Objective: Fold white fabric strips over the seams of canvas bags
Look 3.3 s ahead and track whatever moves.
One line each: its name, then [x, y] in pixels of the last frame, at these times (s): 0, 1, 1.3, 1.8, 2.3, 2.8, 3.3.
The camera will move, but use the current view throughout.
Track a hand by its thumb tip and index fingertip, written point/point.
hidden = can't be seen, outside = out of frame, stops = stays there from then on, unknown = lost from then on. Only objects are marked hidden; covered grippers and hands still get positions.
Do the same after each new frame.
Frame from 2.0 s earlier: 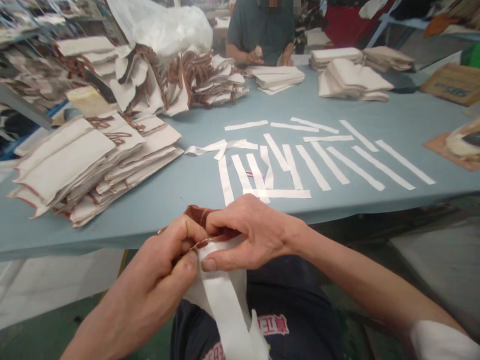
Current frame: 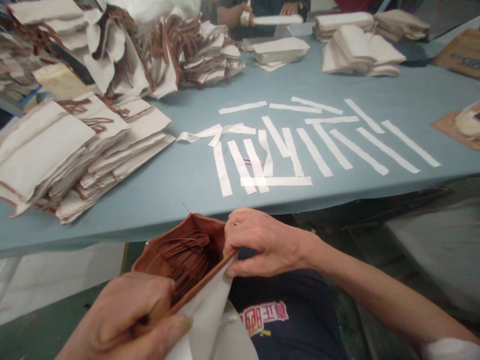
cream canvas bag with brown lining: [199, 295] [227, 311] [220, 316] [214, 317] [227, 322] [226, 314] [223, 304]
white fabric strip: [206, 318] [280, 254] hidden hidden hidden hidden hidden
right hand: [220, 283]/[231, 267] [251, 218]/[264, 228] [236, 255]/[234, 254] [194, 279]/[203, 261] [189, 284]/[201, 255] [196, 267]/[202, 261] [191, 245]/[189, 251]

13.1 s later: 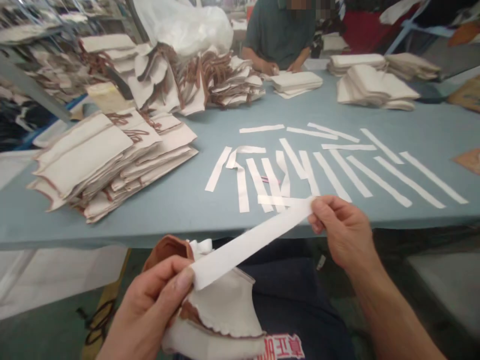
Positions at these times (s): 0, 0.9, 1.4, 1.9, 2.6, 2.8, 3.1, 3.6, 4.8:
cream canvas bag with brown lining: [210, 310] [249, 326] hidden hidden [234, 343] outside [221, 339] [222, 296] [215, 275]
white fabric strip: [201, 247] [254, 259] hidden hidden hidden hidden hidden [227, 246] [215, 231]
white fabric strip: [251, 243] [278, 291] [262, 274] [260, 264] [182, 255] [139, 267] [158, 255] [213, 221] [224, 252]
left hand: [194, 270]/[186, 295] [252, 271]/[235, 295] unknown
right hand: [307, 198]/[308, 212] [266, 304]/[269, 281] [247, 273]/[263, 283] [252, 258]/[260, 272] [167, 252]/[190, 254] unknown

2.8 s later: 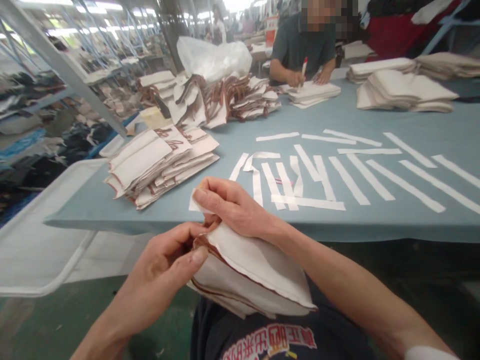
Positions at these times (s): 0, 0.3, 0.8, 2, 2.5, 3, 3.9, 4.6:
cream canvas bag with brown lining: [244, 272] [237, 271] [238, 251] [233, 244] [229, 243] stops
white fabric strip: hidden hidden [243, 219] [234, 213] [230, 213] stops
white fabric strip: [196, 202] [199, 210] [233, 198] [241, 228] [235, 227] [238, 232] [239, 236] [239, 240]
left hand: [213, 241]/[208, 255] [211, 248]/[208, 269] [220, 228]/[224, 248] [228, 222]/[231, 242] unknown
right hand: [184, 190]/[207, 208] [187, 207]/[209, 215] [226, 199]/[239, 211] [236, 221]/[235, 227] [230, 222]/[232, 229] [230, 223]/[232, 226] [227, 225]/[229, 230] [228, 230]/[232, 234]

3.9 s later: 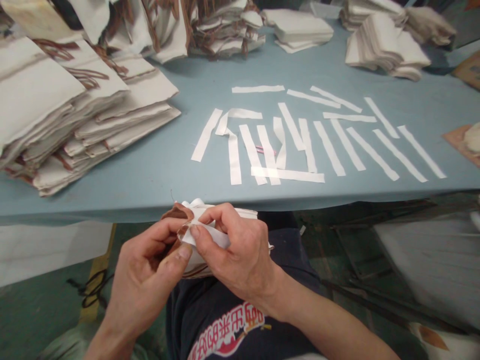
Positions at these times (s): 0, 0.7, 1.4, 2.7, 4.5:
cream canvas bag with brown lining: [197, 252] [197, 252] [201, 260] [233, 289] [228, 314]
white fabric strip: [210, 235] [211, 239] [207, 257] [212, 294] [204, 333]
left hand: [195, 242]/[198, 238] [182, 240]/[196, 238] [178, 242]/[199, 244] [206, 241]/[205, 255] [172, 277]/[165, 302]
right hand: [191, 223]/[195, 227] [192, 232]/[199, 233] [188, 235]/[201, 233] [217, 242]/[201, 240] [184, 281]/[196, 280]

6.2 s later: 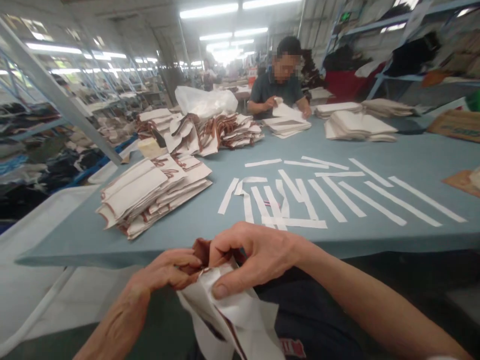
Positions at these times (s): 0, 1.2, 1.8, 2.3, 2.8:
cream canvas bag with brown lining: [236, 315] [247, 293] [233, 295] [232, 297] [214, 325]
white fabric strip: [203, 305] [239, 279] [206, 288] [197, 277] [196, 311]
right hand: [210, 321]/[220, 282] [224, 250]/[234, 265] [216, 237]/[233, 255] [215, 231]/[237, 240] [224, 246]/[244, 249]

